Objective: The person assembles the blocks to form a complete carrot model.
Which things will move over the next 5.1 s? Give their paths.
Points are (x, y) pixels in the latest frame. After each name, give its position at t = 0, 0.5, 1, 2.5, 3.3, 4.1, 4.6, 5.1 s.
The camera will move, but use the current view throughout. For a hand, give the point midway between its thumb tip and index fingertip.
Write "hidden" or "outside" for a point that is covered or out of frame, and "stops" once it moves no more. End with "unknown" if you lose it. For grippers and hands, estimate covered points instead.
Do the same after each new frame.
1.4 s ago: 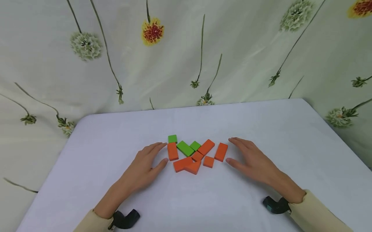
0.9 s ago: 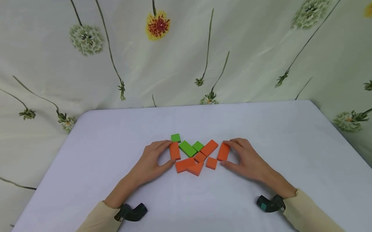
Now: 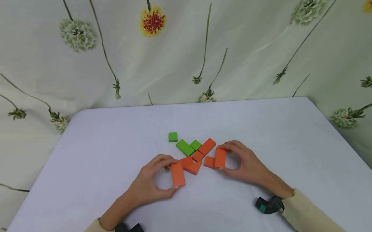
orange rectangular block: (178, 174) (184, 185) (186, 178) (184, 167) stops
orange rectangular block: (220, 158) (209, 182) (197, 184) (194, 166) stops
orange rectangular block: (185, 162) (185, 162) (182, 155) (179, 144) (179, 144) (183, 144) (184, 139) (204, 152)
orange rectangular block: (207, 146) (207, 146) (207, 145) (210, 138) stops
small orange square block: (209, 162) (209, 162) (210, 159) (210, 147) stops
small orange square block: (198, 156) (198, 156) (198, 154) (197, 139) stops
orange triangular block: (194, 168) (194, 168) (195, 163) (192, 147) (191, 147) (194, 148) stops
green rectangular block: (185, 148) (185, 148) (185, 143) (183, 133) stops
small green square block: (196, 145) (196, 145) (196, 142) (198, 130) stops
left hand: (171, 174) (177, 187) (178, 179) (176, 169) stops
right hand: (212, 159) (200, 182) (188, 185) (186, 167) (178, 146) (181, 143) (182, 140) (202, 154)

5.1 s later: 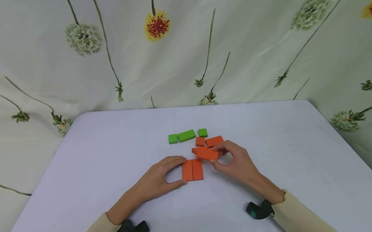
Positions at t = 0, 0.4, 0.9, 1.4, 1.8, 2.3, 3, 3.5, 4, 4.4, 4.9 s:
orange rectangular block: (208, 154) (214, 158) (210, 165) (208, 167) stops
small orange square block: (214, 149) (214, 149) (214, 149) (214, 149) (214, 149) (214, 149) (215, 150) (216, 156) (201, 179) (194, 186) (194, 185)
right hand: (205, 156) (211, 160) (204, 169) (202, 169) (199, 170) (200, 169) (209, 155) (208, 157) (193, 179) (187, 189) (186, 189)

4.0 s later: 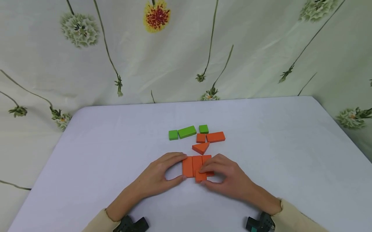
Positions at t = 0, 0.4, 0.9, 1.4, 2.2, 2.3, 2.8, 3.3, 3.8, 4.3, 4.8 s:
small orange square block: (201, 177) (194, 184) stops
small orange square block: (201, 138) (201, 138) (201, 138) (201, 138) (201, 138) (202, 139) (204, 141) (206, 142) (210, 149) (208, 171) (206, 180)
right hand: (194, 177) (187, 187) (187, 186) (192, 164) (198, 141) (199, 141) (199, 142) (201, 143) (203, 150) (201, 173) (200, 181)

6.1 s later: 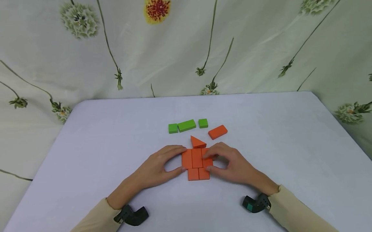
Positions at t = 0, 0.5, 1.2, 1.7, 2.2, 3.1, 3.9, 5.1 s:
orange rectangular block: (218, 132) (218, 132) (220, 136) (223, 138) (215, 151) (201, 182) (200, 185) (200, 186)
right hand: (198, 164) (210, 139) (215, 137) (219, 139) (210, 152) (197, 183) (195, 188) (196, 189)

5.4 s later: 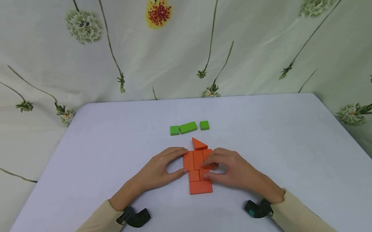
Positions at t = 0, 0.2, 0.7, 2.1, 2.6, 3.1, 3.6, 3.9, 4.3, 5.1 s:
orange triangular block: (199, 144) (199, 144) (199, 143) (199, 182) (202, 198) stops
right hand: (196, 172) (196, 153) (195, 145) (197, 181) (198, 197) (199, 198) (199, 194) (199, 181) (198, 146) (186, 126)

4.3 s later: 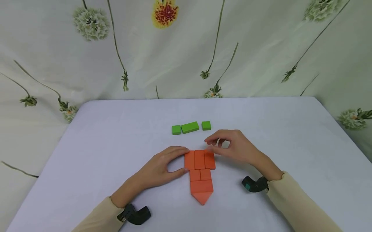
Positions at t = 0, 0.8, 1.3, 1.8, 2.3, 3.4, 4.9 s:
green rectangular block: (190, 128) (190, 128) (193, 129) (197, 137) (199, 144) stops
right hand: (200, 146) (188, 126) (190, 128) (195, 135) (198, 142) (198, 145) (202, 128)

